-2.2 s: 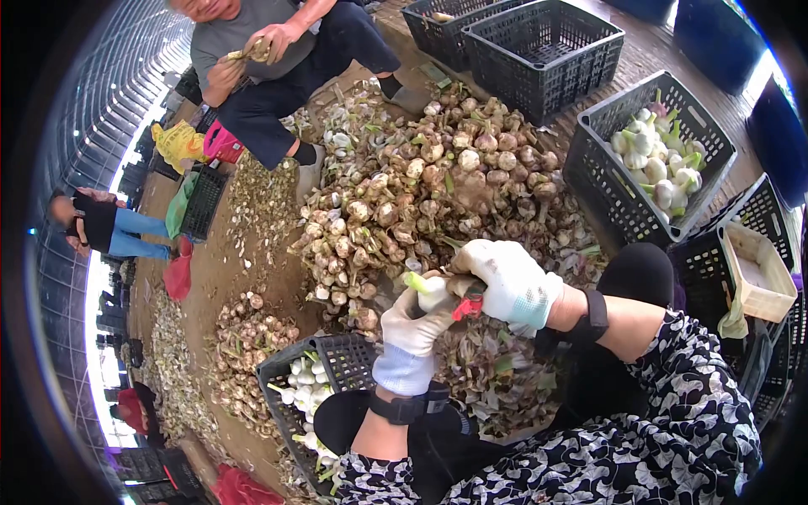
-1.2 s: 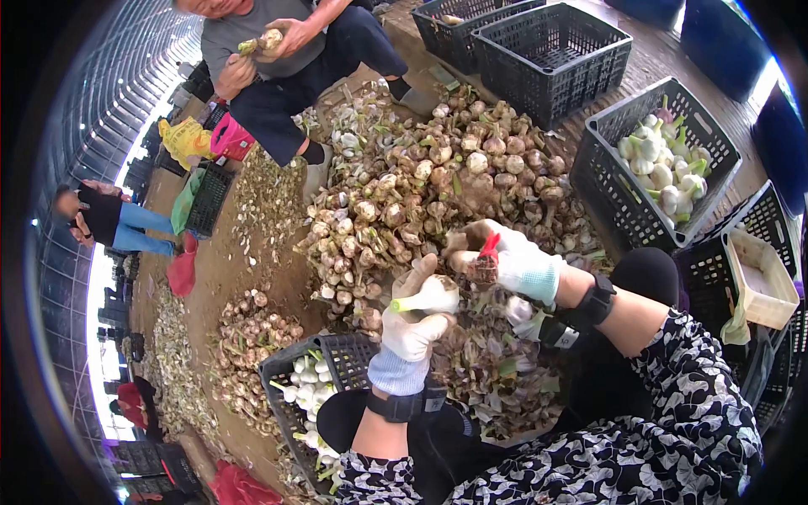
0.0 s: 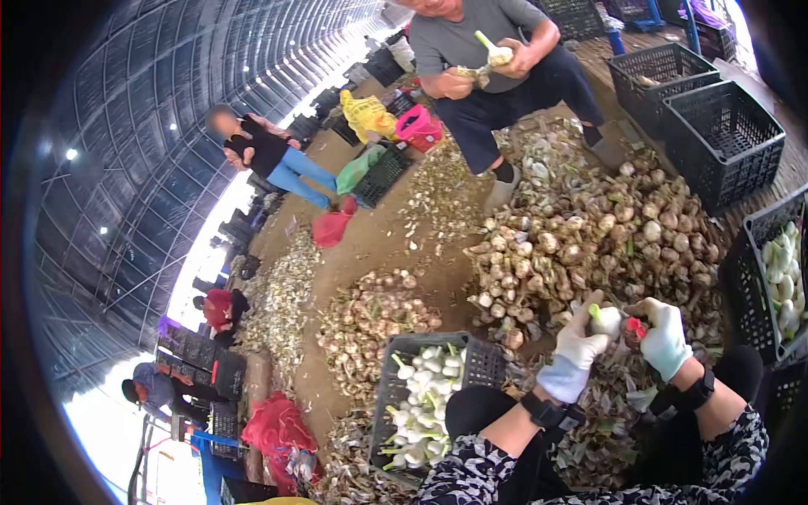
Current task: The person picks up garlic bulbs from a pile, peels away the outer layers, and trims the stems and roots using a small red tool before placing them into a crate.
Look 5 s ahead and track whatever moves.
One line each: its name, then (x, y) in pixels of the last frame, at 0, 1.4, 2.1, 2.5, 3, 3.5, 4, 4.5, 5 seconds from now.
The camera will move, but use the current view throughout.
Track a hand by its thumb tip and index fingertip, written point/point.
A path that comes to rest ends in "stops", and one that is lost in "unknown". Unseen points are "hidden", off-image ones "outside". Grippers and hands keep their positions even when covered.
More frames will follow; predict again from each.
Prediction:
small red tool: (635, 328) (613, 329) (576, 355) (523, 294) (516, 277) (567, 384) (661, 306) (651, 306) (640, 308)
garlic bulb with short stem: (606, 321) (537, 343) (432, 359) hidden hidden hidden hidden hidden hidden
garlic bulb with long green stem: hidden hidden hidden hidden (511, 260) (568, 319) (593, 323) (604, 324) (601, 318)
left hand: (606, 339)/(600, 296) (526, 321)/(530, 303) (397, 342)/(407, 332) (428, 332)/(411, 320) (464, 325)/(456, 317) (556, 337)/(559, 325) (596, 323)/(590, 293) (619, 341)/(594, 305) (607, 328)/(595, 298)
right hand: (626, 327)/(631, 311) (613, 328)/(614, 310) (574, 364)/(573, 363) (533, 287)/(529, 274) (522, 274)/(518, 260) (566, 354)/(554, 312) (633, 300)/(624, 309) (625, 309)/(622, 312) (625, 311)/(620, 305)

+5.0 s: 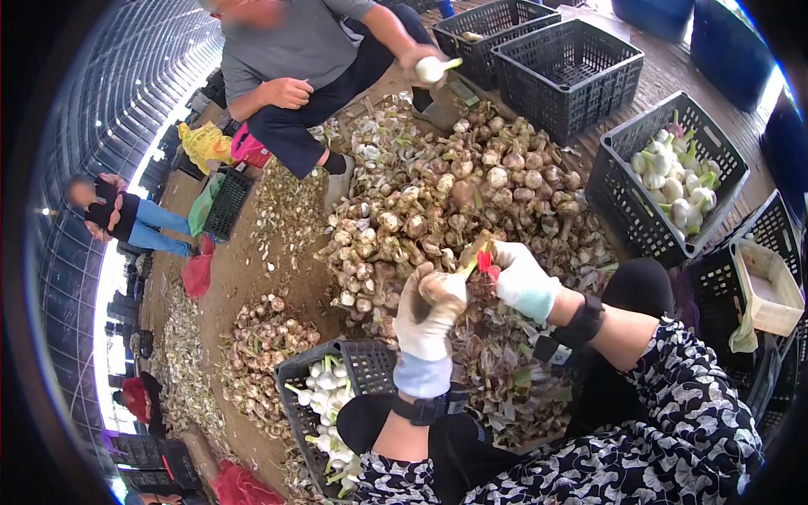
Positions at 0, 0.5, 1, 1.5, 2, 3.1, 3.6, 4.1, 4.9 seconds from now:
small red tool: (487, 263) (498, 265) (491, 275) (503, 270) (518, 327) (512, 262) (522, 257) (507, 280) (505, 280)
garlic bulb with long green stem: (443, 288) (443, 288) (443, 289) (449, 292) (448, 298) (469, 298) (467, 299) (451, 303) (433, 311)
left hand: (452, 297)/(430, 269) (452, 296)/(422, 263) (434, 294)/(445, 278) (445, 304)/(447, 278) (447, 311)/(439, 272) (478, 317)/(460, 275) (479, 321)/(454, 272) (428, 288)/(441, 268) (402, 285)/(408, 270)
right hand: (469, 272)/(463, 267) (467, 279)/(466, 282) (473, 283)/(463, 275) (491, 264)/(476, 257) (520, 314)/(511, 302) (492, 280)/(502, 274) (494, 272)/(491, 268) (478, 288)/(477, 270) (488, 287)/(500, 279)

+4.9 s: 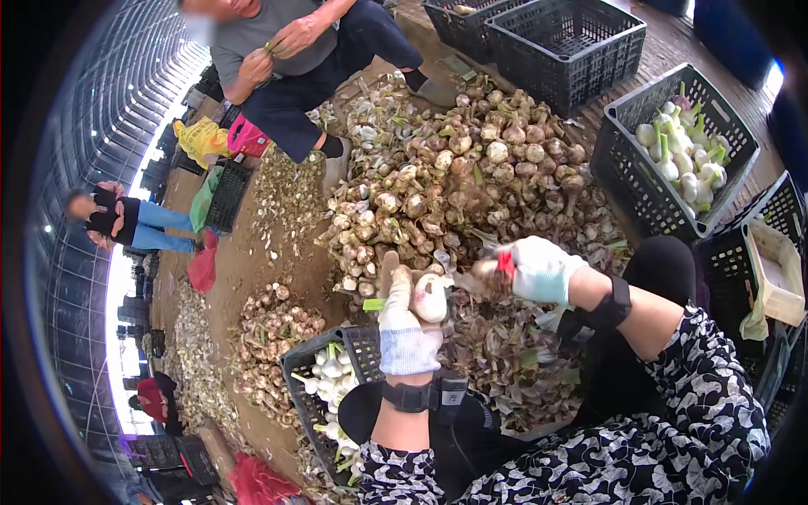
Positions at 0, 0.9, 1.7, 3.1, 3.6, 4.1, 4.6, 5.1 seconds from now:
small red tool: (505, 263) (476, 263) (445, 304) (543, 217) (523, 236) (502, 244) (521, 231) (534, 193)
garlic bulb with long green stem: (429, 298) (434, 302) (301, 397) hidden hidden hidden hidden hidden
small garlic bulb with green stem: hidden hidden hidden (449, 282) (474, 272) (455, 272) (457, 275) (454, 287)
left hand: (395, 272)/(401, 255) (378, 274)/(402, 256) (260, 376)/(251, 369) (462, 287)/(439, 259) (506, 275)/(457, 250) (437, 266)/(444, 252) (449, 283)/(453, 255) (446, 291)/(464, 264)
right hand: (487, 270)/(500, 260) (463, 264)/(463, 261) (444, 316)/(444, 310) (493, 239)/(475, 239) (489, 247)/(499, 257) (474, 266)/(477, 260) (491, 259)/(486, 265) (511, 221)/(502, 223)

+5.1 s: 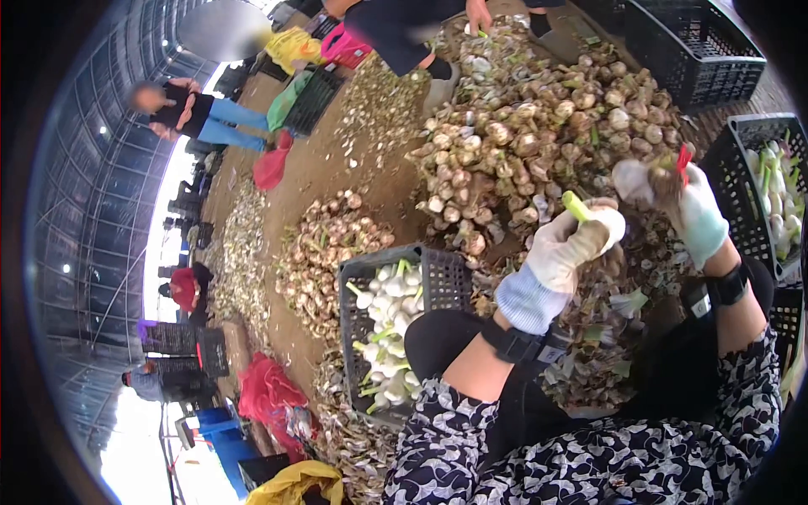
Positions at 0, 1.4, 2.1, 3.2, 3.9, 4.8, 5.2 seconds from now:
small red tool: (683, 163) (647, 219) (651, 210) (510, 227) (510, 196) (661, 198) (641, 201)
small garlic bulb with green stem: (602, 225) (603, 235) (603, 226) (486, 254) hidden hidden hidden
left hand: (602, 224)/(610, 206) (616, 256)/(599, 200) (602, 236)/(595, 186) (348, 274)/(342, 244) (365, 238)/(368, 227) (618, 229)/(586, 187) (611, 234)/(586, 193)
right hand: (657, 181)/(646, 180) (629, 216)/(631, 224) (621, 211)/(615, 198) (495, 234)/(485, 230) (520, 211)/(504, 189) (630, 190)/(619, 193) (621, 206)/(619, 206)

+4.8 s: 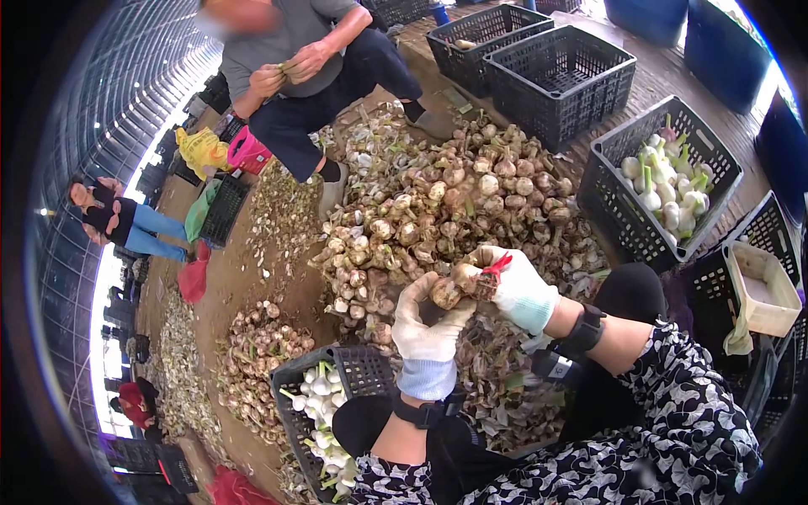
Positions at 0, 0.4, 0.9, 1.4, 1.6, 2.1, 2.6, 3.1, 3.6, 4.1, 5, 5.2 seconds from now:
small red tool: (497, 266) (478, 275) (468, 299) (515, 215) (484, 315) (492, 270) (500, 262) (482, 288) (473, 292) (385, 318) (423, 247) (476, 256)
small garlic bulb with green stem: (446, 293) (448, 300) (435, 294) (443, 302) (436, 300) (456, 313) (455, 310) (424, 311) (416, 326) (366, 362) hidden hidden
large garlic bulb with thick stem: hidden hidden hidden hidden hidden hidden hidden hidden hidden hidden (384, 319) (424, 328)
left hand: (470, 302)/(433, 277) (464, 308)/(429, 284) (444, 297)/(426, 274) (457, 311)/(443, 277) (442, 310)/(426, 274) (452, 327)/(446, 284) (451, 322)/(441, 281) (403, 298)/(415, 278) (400, 299)/(404, 276) (370, 349)/(320, 321) (344, 315)/(358, 299) (394, 310)/(424, 298)
right hand: (461, 272)/(460, 274) (458, 287)/(460, 286) (459, 290)/(463, 276) (492, 239)/(486, 235) (491, 310)/(474, 297) (466, 290)/(469, 290) (472, 283)/(478, 285) (469, 304)/(472, 301) (439, 313)/(428, 283) (397, 322)/(394, 318) (402, 269)/(392, 257) (440, 275)/(428, 249)

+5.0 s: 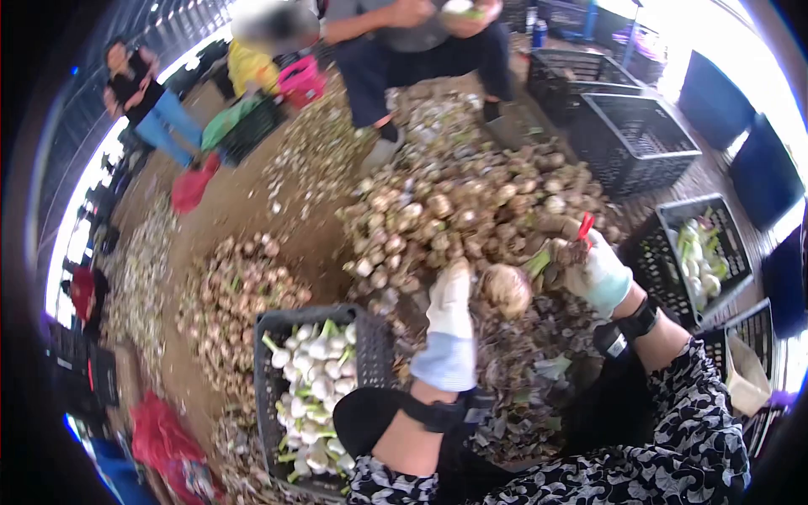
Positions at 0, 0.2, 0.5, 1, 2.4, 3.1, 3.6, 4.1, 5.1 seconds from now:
small red tool: (585, 229) (624, 252) (617, 266) (616, 258) (625, 256) (608, 274) (639, 243) (581, 309) (589, 304)
large garlic bulb with thick stem: (506, 288) (555, 306) (574, 278) (582, 278) (567, 261) (565, 265) (581, 273) (573, 299) (564, 298)
left hand: (464, 270)/(467, 259) (534, 279)/(553, 278) (590, 292)/(567, 244) (588, 298)/(592, 243) (579, 276)/(544, 236) (559, 263)/(542, 237) (572, 265)/(558, 243) (581, 316)/(567, 267) (571, 318)/(556, 274)
right hand: (558, 241)/(537, 228) (596, 259)/(579, 232) (597, 257)/(584, 261) (599, 253)/(587, 261) (600, 263)/(585, 260) (596, 277)/(587, 269) (618, 260)/(607, 256) (594, 289)/(583, 278) (593, 299)/(592, 291)

